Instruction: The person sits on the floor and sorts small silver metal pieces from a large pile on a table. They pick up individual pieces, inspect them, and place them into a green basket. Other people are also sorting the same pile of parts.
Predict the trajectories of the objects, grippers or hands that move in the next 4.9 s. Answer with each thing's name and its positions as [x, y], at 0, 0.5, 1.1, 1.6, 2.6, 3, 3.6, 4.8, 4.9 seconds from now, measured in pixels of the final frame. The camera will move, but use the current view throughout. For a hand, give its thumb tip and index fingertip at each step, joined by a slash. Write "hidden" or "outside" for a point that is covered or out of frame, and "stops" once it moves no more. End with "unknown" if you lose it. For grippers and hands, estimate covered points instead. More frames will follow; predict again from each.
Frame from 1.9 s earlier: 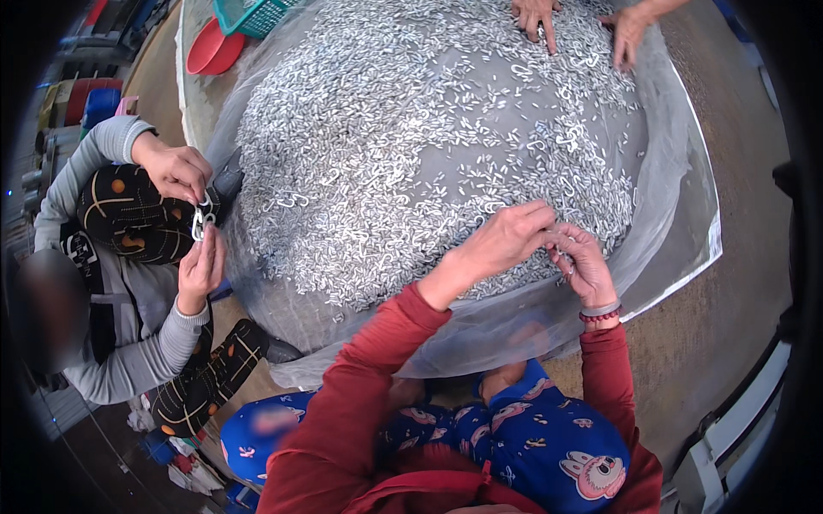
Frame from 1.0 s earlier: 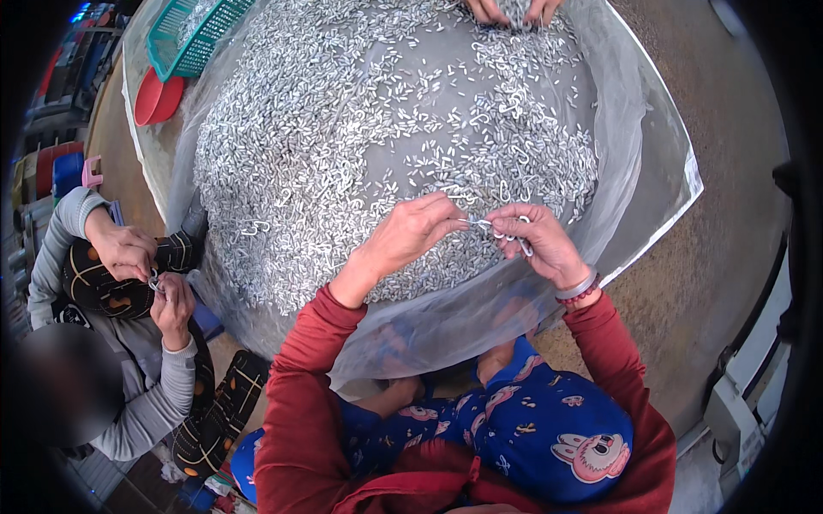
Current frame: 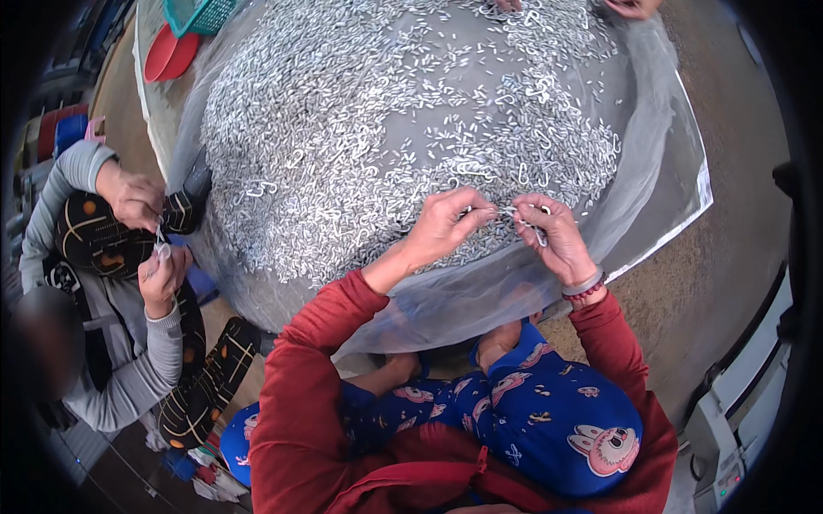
bunch of silver metal hooks: [534, 227] [548, 207] [543, 201] [538, 196] [548, 178] hidden hidden hidden hidden
small bunch of silver metal hooks: hidden hidden hidden hidden [420, 144] [399, 171] [390, 169] [356, 175] [379, 171]
left hand: [491, 217]/[491, 214] [486, 218]/[479, 221] [476, 169]/[468, 157] [454, 161]/[454, 155] [446, 156]/[427, 153] [419, 145]/[420, 158] [408, 156]/[410, 158] [374, 183]/[368, 176] [387, 185]/[388, 179]
right hand: [521, 208]/[513, 204] [550, 175]/[542, 167] [503, 178]/[511, 174] [537, 174]/[542, 178] [545, 178]/[523, 156] [471, 159]/[471, 155] [468, 223]/[476, 213] [417, 189]/[428, 181] [418, 192]/[429, 185]

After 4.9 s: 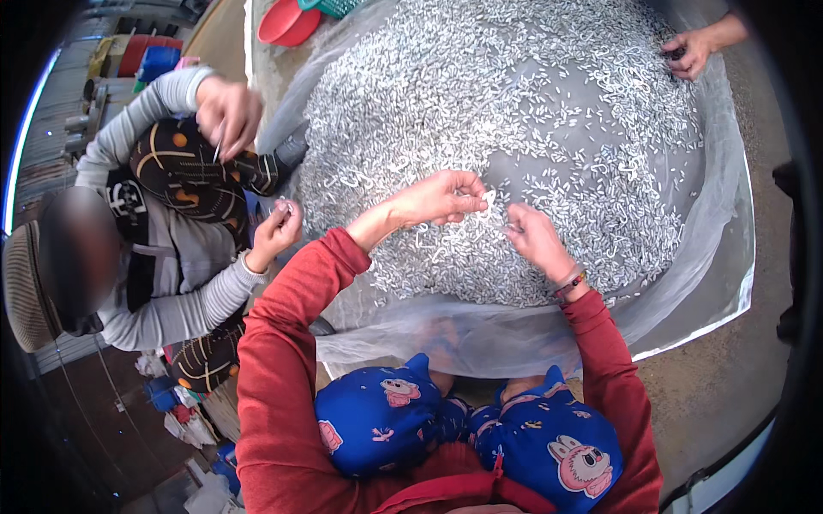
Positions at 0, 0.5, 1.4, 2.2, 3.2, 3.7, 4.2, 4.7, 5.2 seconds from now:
bunch of silver metal hooks: hidden [520, 223] [531, 209] [518, 221] [468, 169] hidden hidden hidden hidden
small bunch of silver metal hooks: [478, 198] [467, 185] hidden hidden hidden hidden hidden hidden hidden
left hand: [483, 212]/[483, 207] [489, 201]/[481, 198] [477, 187]/[473, 181] [479, 180]/[482, 186] [456, 147]/[466, 142] [423, 93]/[434, 91] [474, 229]/[477, 215] [421, 236]/[422, 236] [452, 231]/[455, 225]
right hand: [503, 225]/[514, 223] [515, 190]/[496, 180] [513, 183]/[510, 184] [512, 192]/[508, 188] [555, 210]/[537, 183] [620, 197]/[619, 172] [505, 241]/[495, 226] [527, 216]/[524, 205] [509, 212]/[510, 208]

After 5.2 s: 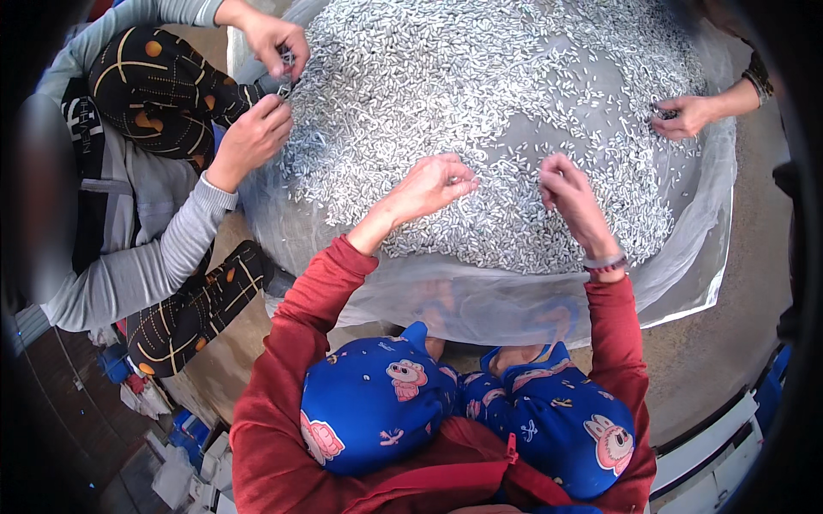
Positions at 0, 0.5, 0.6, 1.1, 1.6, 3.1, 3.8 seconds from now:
few silver metal hooks: hidden [434, 163] [436, 177] [512, 177] [530, 179] [539, 206] [539, 214]
left hand: [474, 189]/[473, 183] [433, 153]/[444, 154] [437, 157]/[439, 173] [504, 188]/[495, 176] [510, 172]/[506, 163] [492, 168]/[497, 166] [489, 183]/[481, 178]
right hand: [541, 177]/[539, 174] [490, 174]/[489, 154] [499, 164]/[504, 158] [523, 165]/[507, 181] [542, 169]/[527, 176] [556, 181]/[538, 182] [539, 192]/[520, 182]

